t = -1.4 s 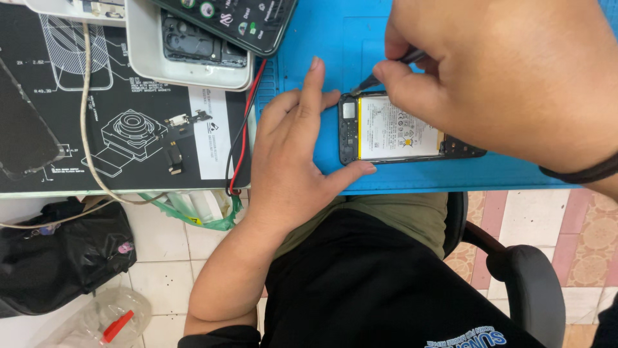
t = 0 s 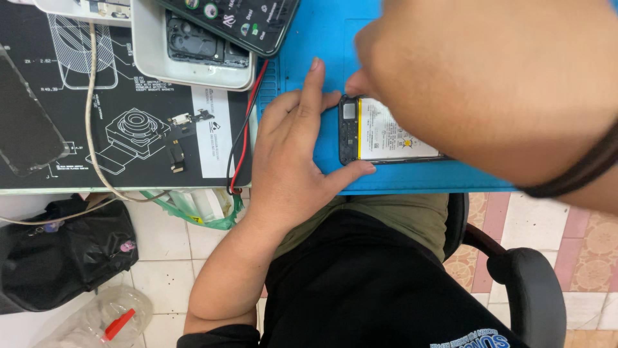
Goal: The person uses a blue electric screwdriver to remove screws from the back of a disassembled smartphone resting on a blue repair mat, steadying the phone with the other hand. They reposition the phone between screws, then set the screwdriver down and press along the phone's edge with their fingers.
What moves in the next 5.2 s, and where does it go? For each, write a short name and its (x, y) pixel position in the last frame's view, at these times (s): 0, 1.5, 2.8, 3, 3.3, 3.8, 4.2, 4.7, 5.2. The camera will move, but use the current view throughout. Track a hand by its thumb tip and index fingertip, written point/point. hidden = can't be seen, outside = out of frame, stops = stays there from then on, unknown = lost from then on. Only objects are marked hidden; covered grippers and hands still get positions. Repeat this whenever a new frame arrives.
slim dark precision screwdriver: hidden (416, 72) (405, 117) (401, 115) (388, 121) (369, 130) stops
left hand: (369, 172)/(315, 60) (347, 121)/(334, 99) (370, 169)/(325, 61) (371, 168)/(326, 60) (366, 167)/(366, 107) (368, 166)/(373, 108) (370, 166)/(373, 108) (370, 164)/(362, 125) (371, 166)/(363, 123)
right hand: (380, 104)/(368, 78) (419, 81)/(419, 53) (418, 109)/(424, 101) (411, 108)/(419, 101) (390, 147)/(396, 130) (397, 133)/(399, 124) (399, 130)/(403, 125) (398, 166)/(374, 139) (395, 157)/(410, 133)

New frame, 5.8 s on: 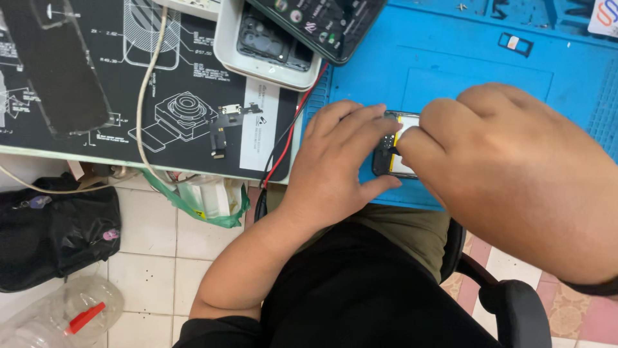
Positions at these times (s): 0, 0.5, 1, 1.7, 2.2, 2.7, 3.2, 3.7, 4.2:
slim dark precision screwdriver: (396, 151) (400, 146) (398, 147) (440, 148) (437, 145) (432, 150) (396, 157) (419, 155) (402, 156)
left hand: (392, 183)/(394, 127) (392, 183)/(392, 102) (392, 184)/(394, 99) (393, 182)/(392, 102) (393, 182)/(391, 101) (392, 182)/(403, 138) (392, 182)/(398, 110) (395, 177)/(404, 137) (391, 181)/(399, 116)
right hand: (438, 170)/(429, 147) (421, 169)/(423, 137) (427, 167)/(407, 137) (440, 156)/(443, 139) (432, 149)/(449, 137) (430, 157)/(447, 147) (416, 169)/(445, 164) (444, 185)/(423, 163) (430, 178)/(438, 163)

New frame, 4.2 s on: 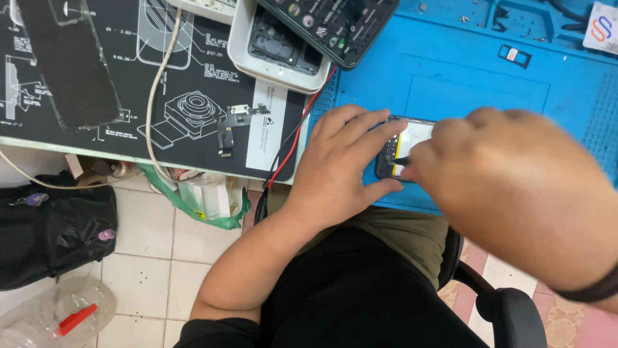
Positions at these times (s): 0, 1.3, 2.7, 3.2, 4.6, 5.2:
left hand: (392, 186)/(402, 122) (393, 187)/(399, 110) (385, 180)/(398, 113) (383, 178)/(395, 110) (381, 174)/(397, 111) (392, 178)/(401, 111)
right hand: (431, 183)/(439, 168) (442, 178)/(437, 166) (459, 192)/(425, 168) (428, 190)/(411, 166) (432, 187)/(434, 183) (435, 192)/(406, 158)

